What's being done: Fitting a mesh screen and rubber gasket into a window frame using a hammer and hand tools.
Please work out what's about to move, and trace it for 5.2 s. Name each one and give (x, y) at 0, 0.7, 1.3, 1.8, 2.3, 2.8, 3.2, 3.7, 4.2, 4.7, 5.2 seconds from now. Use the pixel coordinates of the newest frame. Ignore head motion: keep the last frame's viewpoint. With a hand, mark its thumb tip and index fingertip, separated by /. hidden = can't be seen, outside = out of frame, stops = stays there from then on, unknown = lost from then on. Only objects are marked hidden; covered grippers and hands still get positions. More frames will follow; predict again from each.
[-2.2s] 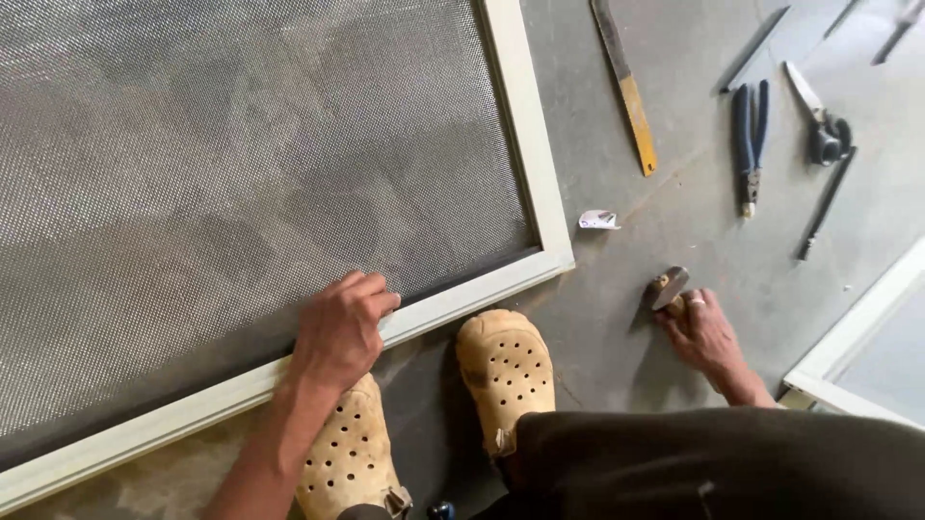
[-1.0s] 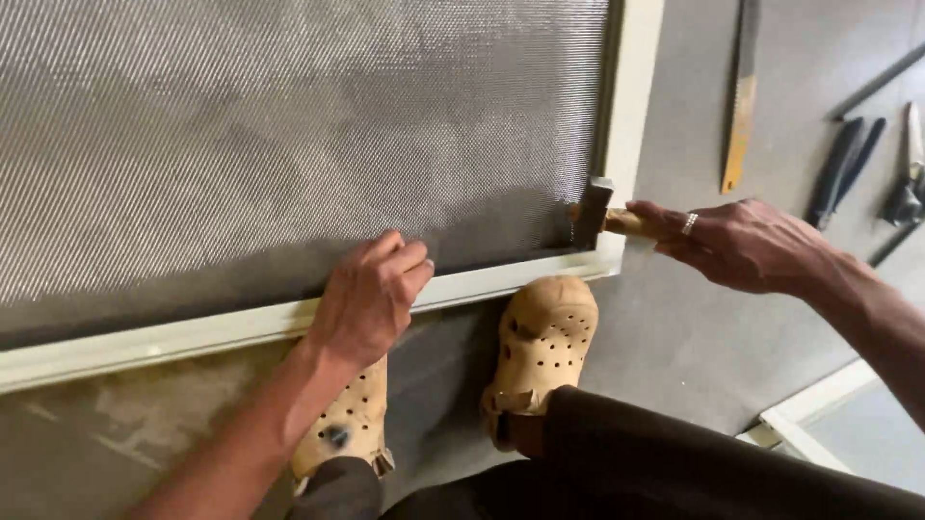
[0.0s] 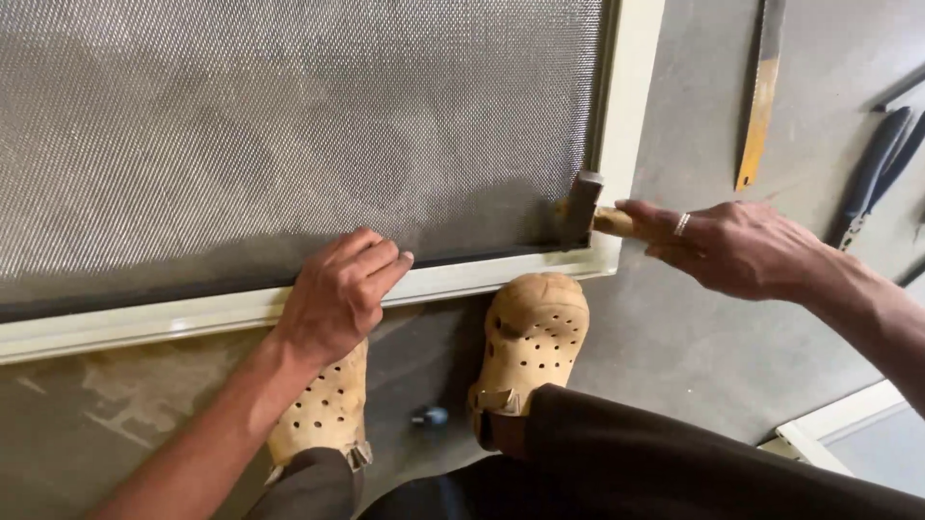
wooden-handled hammer: (610, 221) (574, 224) (601, 165) (604, 212) (622, 216) (632, 175) (604, 181) (582, 150) (513, 223) (504, 225) (488, 235)
white window frame with mesh screen: (311, 144) (295, 159) (301, 168) (327, 157) (324, 156) (306, 164) (310, 170) (300, 170) (289, 170) (275, 167) (256, 161)
long black rubber gasket strip: (275, 280) (270, 278) (277, 273) (304, 277) (300, 274) (285, 279) (284, 277) (276, 272) (266, 275) (252, 272) (233, 280)
left hand: (390, 273)/(402, 257) (405, 287)/(407, 251) (407, 289)/(408, 249) (407, 290)/(411, 250) (405, 287)/(411, 246) (407, 290)/(412, 250) (407, 289)/(408, 248) (407, 286)/(406, 245) (407, 281)/(404, 245) (409, 280)/(404, 249) (368, 300)/(364, 256)
right hand: (662, 235)/(637, 181) (626, 245)/(593, 204) (622, 225)/(604, 170) (641, 254)/(613, 196) (669, 248)/(638, 197) (657, 230)/(645, 183) (630, 236)/(614, 183) (595, 212)/(592, 156) (559, 232)/(546, 168) (540, 267)/(513, 205) (526, 276)/(494, 206)

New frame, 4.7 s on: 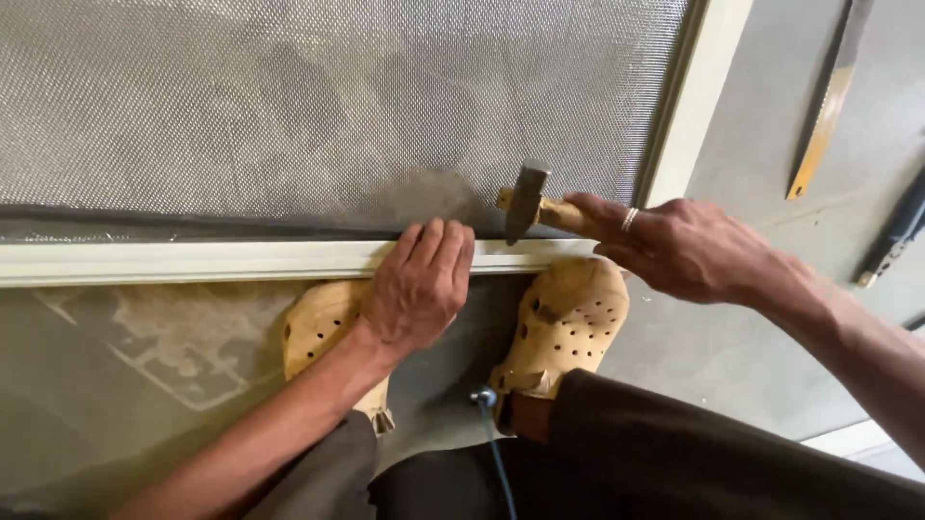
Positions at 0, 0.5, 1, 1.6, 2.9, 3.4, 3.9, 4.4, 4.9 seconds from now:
wooden-handled hammer: (561, 215) (548, 222) (514, 221) (530, 174) (487, 221) (466, 216) (458, 213) (435, 189) (411, 189)
white window frame with mesh screen: (347, 130) (329, 122) (332, 131) (338, 134) (328, 103) (320, 119) (312, 118) (310, 125) (311, 128)
long black rubber gasket strip: (311, 233) (291, 238) (293, 234) (296, 234) (270, 234) (258, 239) (252, 241) (245, 239) (241, 238)
left hand: (460, 260)/(460, 227) (418, 274)/(421, 229) (415, 269)/(423, 228) (419, 269)/(422, 234) (307, 264)/(318, 228) (301, 268)/(312, 230) (301, 267)/(312, 229) (298, 277)/(311, 230) (298, 276)/(313, 235)
right hand: (595, 260)/(572, 196) (584, 266)/(557, 194) (561, 251)/(542, 189) (571, 224)/(545, 177) (537, 267)/(550, 260) (521, 246)/(479, 205) (507, 243)/(472, 192) (488, 239)/(464, 202) (453, 227)/(428, 168)

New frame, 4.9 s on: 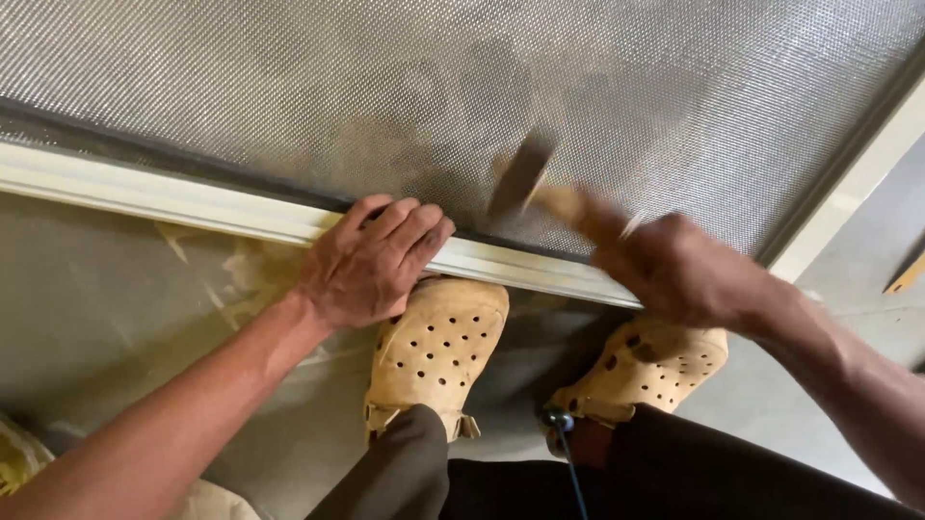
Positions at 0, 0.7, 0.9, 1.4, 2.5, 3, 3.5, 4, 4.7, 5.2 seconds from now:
wooden-handled hammer: (564, 204) (549, 229) (592, 184) (607, 237) (682, 254) (706, 263) (783, 242) (795, 261) (796, 283) (643, 209)
white window frame with mesh screen: (470, 116) (466, 117) (482, 126) (484, 124) (499, 133) (525, 138) (536, 149) (538, 148) (537, 135) (466, 93)
long black rubber gasket strip: (369, 211) (368, 206) (383, 208) (405, 214) (440, 222) (467, 230) (478, 235) (479, 235) (474, 230) (344, 194)
left hand: (411, 260)/(442, 224) (410, 253)/(440, 219) (415, 255)/(444, 221) (524, 306)/(511, 240) (561, 313)/(564, 249) (563, 282)/(583, 250) (557, 287)/(584, 252) (555, 283)/(582, 252) (560, 285)/(581, 253) (405, 262)/(398, 198)
right hand: (604, 252)/(585, 186) (619, 239)/(631, 247) (612, 260)/(591, 219) (653, 283)/(634, 214) (703, 311)/(685, 236) (743, 318)/(719, 250) (805, 300)/(794, 238) (810, 329)/(794, 265) (828, 346)/(808, 278) (757, 301)/(743, 209)

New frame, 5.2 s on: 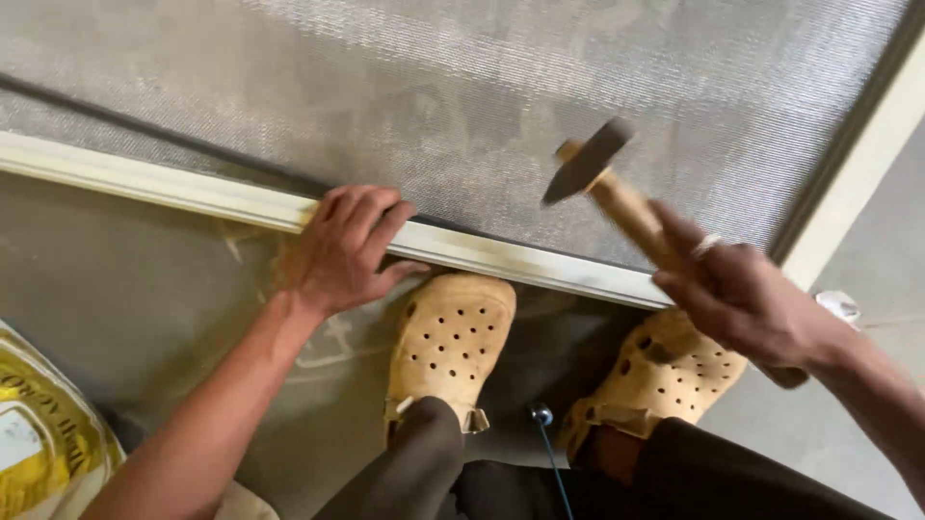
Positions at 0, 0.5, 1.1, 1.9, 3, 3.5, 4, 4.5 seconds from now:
wooden-handled hammer: (627, 209) (511, 218) (528, 193) (581, 182) (599, 218) (683, 210) (689, 226) (668, 230)
white window frame with mesh screen: (462, 116) (424, 125) (421, 137) (438, 101) outside outside (563, 63) (553, 79)
long black rubber gasket strip: (361, 201) (343, 202) (340, 206) (347, 201) (411, 177) (467, 188) (463, 177) (459, 180)
left hand: (414, 263)/(406, 204) (402, 255)/(400, 208) (403, 259)/(398, 213) (409, 257)/(404, 208) (455, 233)/(438, 171) (476, 226)/(497, 192) (493, 234)/(507, 184) (492, 235)/(507, 185)
right hand: (741, 288)/(724, 205) (556, 255)/(540, 196) (562, 250)/(557, 189) (598, 260)/(598, 173) (594, 314)/(602, 267) (670, 257)/(680, 239) (701, 259)/(707, 211) (721, 247)/(710, 234)

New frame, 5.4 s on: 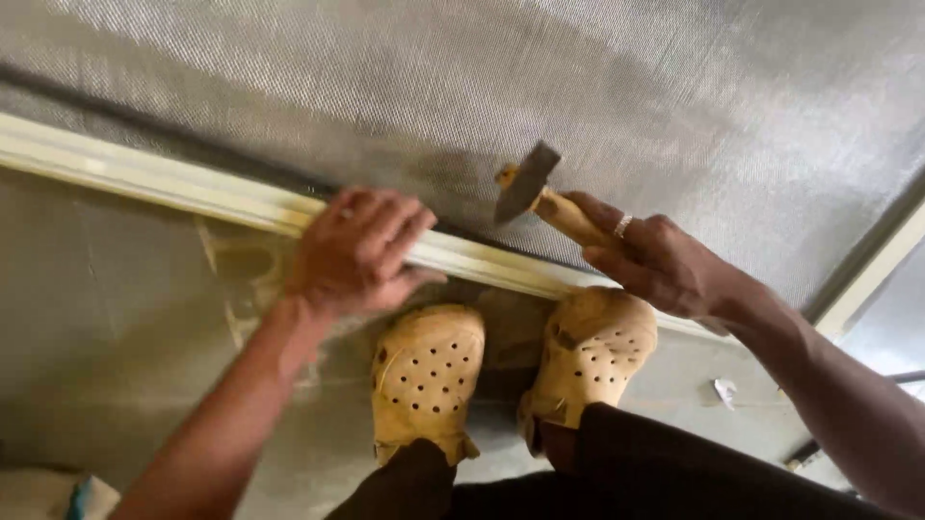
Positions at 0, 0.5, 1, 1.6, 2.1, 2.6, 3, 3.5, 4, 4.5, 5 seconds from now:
wooden-handled hammer: (565, 215) (518, 226) (534, 191) (522, 227) (594, 202) (671, 182) (621, 251) (627, 259) (640, 270) (546, 224) (532, 198)
white window frame with mesh screen: (484, 116) (447, 126) (445, 131) (446, 122) (491, 140) (494, 147) (515, 151) (529, 161) (533, 164) (483, 147) (443, 150)
long black rubber gasket strip: (383, 211) (357, 213) (358, 213) (356, 217) (372, 219) (368, 215) (382, 222) (392, 229) (391, 227) (350, 223) (344, 222)
left hand: (450, 283)/(430, 218) (436, 277)/(404, 212) (433, 275)/(405, 212) (431, 281)/(401, 216) (429, 275)/(405, 220) (429, 276)/(407, 220) (429, 265)/(409, 227) (426, 258)/(408, 228) (427, 267)/(406, 228) (402, 276)/(394, 230) (405, 279)/(390, 228)
right hand: (596, 253)/(579, 209) (555, 258)/(528, 217) (557, 222)/(530, 174) (557, 250)/(550, 229) (617, 249)/(588, 210) (673, 261)/(664, 221) (658, 307)/(650, 264) (666, 306)/(659, 270) (686, 308)/(679, 288) (585, 283)/(576, 224) (565, 264)/(548, 206)

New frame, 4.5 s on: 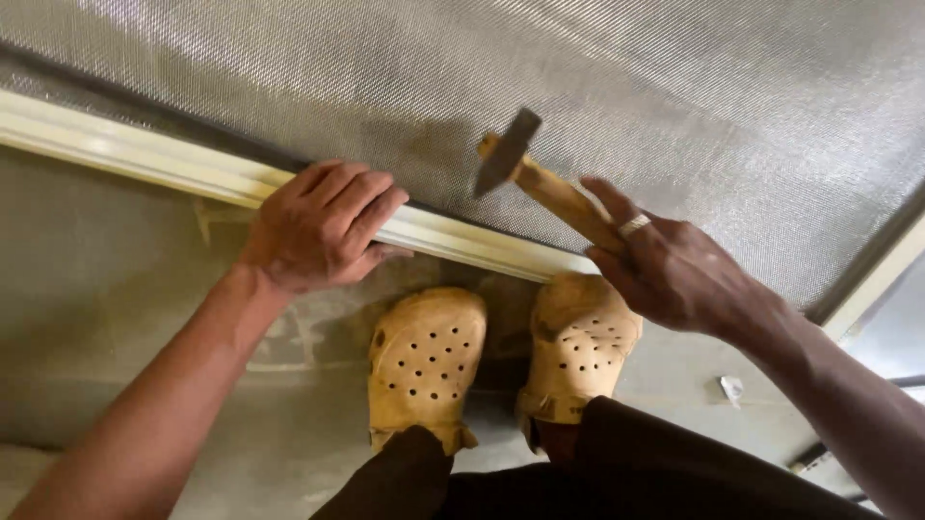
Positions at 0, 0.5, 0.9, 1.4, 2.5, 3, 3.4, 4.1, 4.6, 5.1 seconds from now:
wooden-handled hammer: (555, 194) (542, 164) (506, 204) (582, 227) (632, 234) (531, 208) (536, 214) (547, 143) (476, 201) (491, 171)
white window frame with mesh screen: (491, 108) (448, 109) (440, 97) (476, 110) (486, 125) (461, 120) (461, 118) (447, 112) (432, 103) (432, 98)
long black rubber gasket strip: (347, 185) (341, 184) (344, 188) (344, 185) (388, 220) (343, 205) (351, 205) (344, 203) (330, 207) (336, 210)
left hand: (401, 246)/(394, 195) (403, 249)/(390, 192) (407, 254)/(390, 189) (395, 243)/(389, 196) (460, 285)/(454, 230) (380, 256)/(352, 200) (379, 254)/(356, 200) (372, 256)/(352, 200) stops
right hand: (594, 258)/(587, 195) (574, 237)/(558, 172) (566, 247)/(532, 187) (632, 278)/(615, 226) (659, 301)/(661, 235) (582, 262)/(571, 224) (585, 269)/(568, 223) (573, 218)/(558, 160) (544, 224)/(529, 188) (538, 221)/(517, 180)

